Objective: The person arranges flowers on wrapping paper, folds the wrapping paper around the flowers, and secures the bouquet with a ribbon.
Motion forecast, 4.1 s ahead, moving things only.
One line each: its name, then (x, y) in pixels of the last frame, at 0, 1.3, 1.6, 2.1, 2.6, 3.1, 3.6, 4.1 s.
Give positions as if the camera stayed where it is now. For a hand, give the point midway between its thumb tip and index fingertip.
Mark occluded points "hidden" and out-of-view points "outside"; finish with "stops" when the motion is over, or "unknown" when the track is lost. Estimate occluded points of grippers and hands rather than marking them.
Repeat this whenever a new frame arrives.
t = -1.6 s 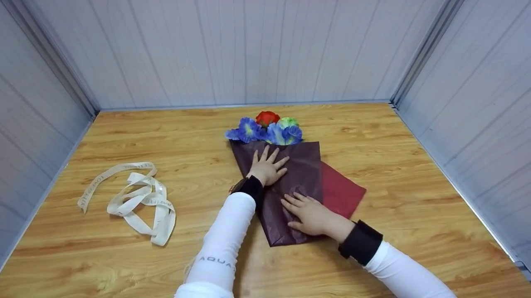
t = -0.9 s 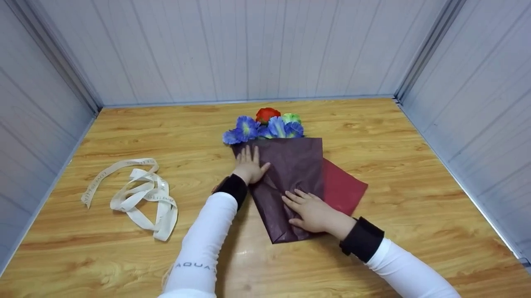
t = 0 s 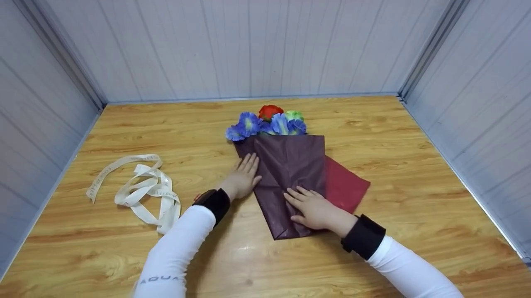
flower bouquet in maroon wrapping paper: (288, 167) (287, 167) (285, 167) (285, 158) stops
left hand: (258, 166) (284, 217) (286, 222) (282, 207) unknown
right hand: (285, 205) (291, 192) (294, 181) (293, 198) (296, 208) (301, 203) (299, 206) (306, 199)

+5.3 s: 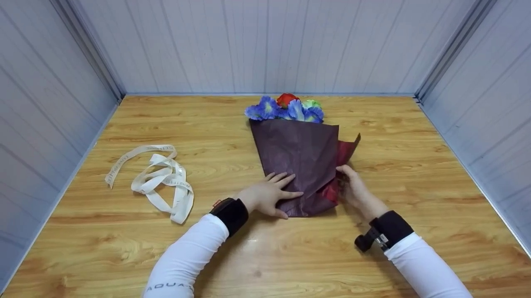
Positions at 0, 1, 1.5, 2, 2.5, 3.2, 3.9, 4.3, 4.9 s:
flower bouquet in maroon wrapping paper: (299, 153) (296, 154) (290, 154) stops
right hand: (334, 170) (317, 175) (301, 178) (292, 174) (288, 186) (289, 187) (293, 194) (291, 191) (296, 174)

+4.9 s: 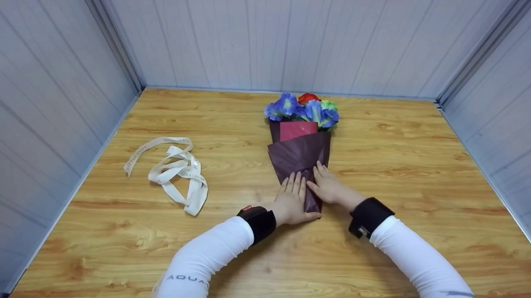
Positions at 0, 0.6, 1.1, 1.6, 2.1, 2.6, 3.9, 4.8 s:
right hand: (309, 174) (310, 182) (312, 166) (319, 152) (322, 149) (300, 183) (311, 196) (308, 191)

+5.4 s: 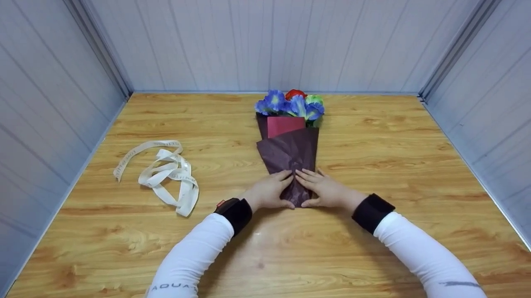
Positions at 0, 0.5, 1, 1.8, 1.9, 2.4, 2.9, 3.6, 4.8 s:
flower bouquet in maroon wrapping paper: (290, 147) (289, 146) (289, 147) (291, 145) (292, 143) (302, 134) (304, 126) (316, 123) (338, 123)
left hand: (291, 189) (289, 192) (289, 194) (288, 205) (289, 202) (298, 186) (301, 181) unknown
right hand: (296, 190) (296, 193) (294, 198) (292, 199) (293, 196) (303, 180) (304, 176) (309, 173) (337, 162)

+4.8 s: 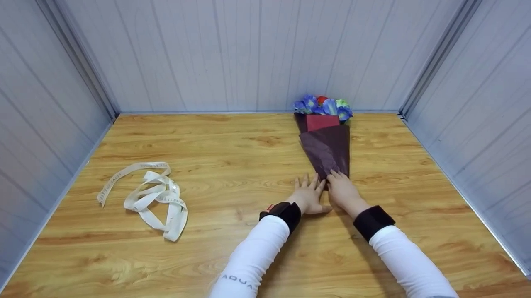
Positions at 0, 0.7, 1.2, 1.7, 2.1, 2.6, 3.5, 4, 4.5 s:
right hand: (326, 179) (332, 177) (336, 178) (336, 170) (342, 170) (343, 179) (344, 176) (333, 171) (329, 171)

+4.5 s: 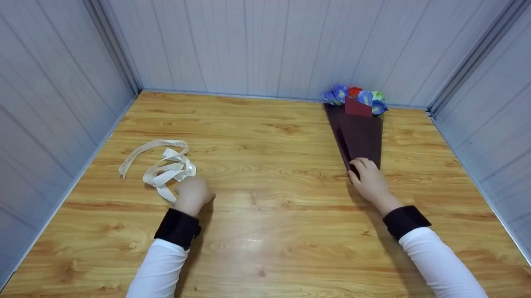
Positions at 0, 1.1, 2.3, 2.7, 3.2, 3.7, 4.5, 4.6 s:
cream printed ribbon: (170, 171) (246, 173) (261, 190) (269, 184) (264, 180) (260, 185) (265, 184) (265, 184)
left hand: (205, 189) (300, 171) (296, 180) (276, 179) (218, 177) (191, 180) (199, 179) (204, 175)
right hand: (347, 165) (310, 166) (303, 177) (321, 178) (357, 179) (372, 185) (368, 190) (368, 182)

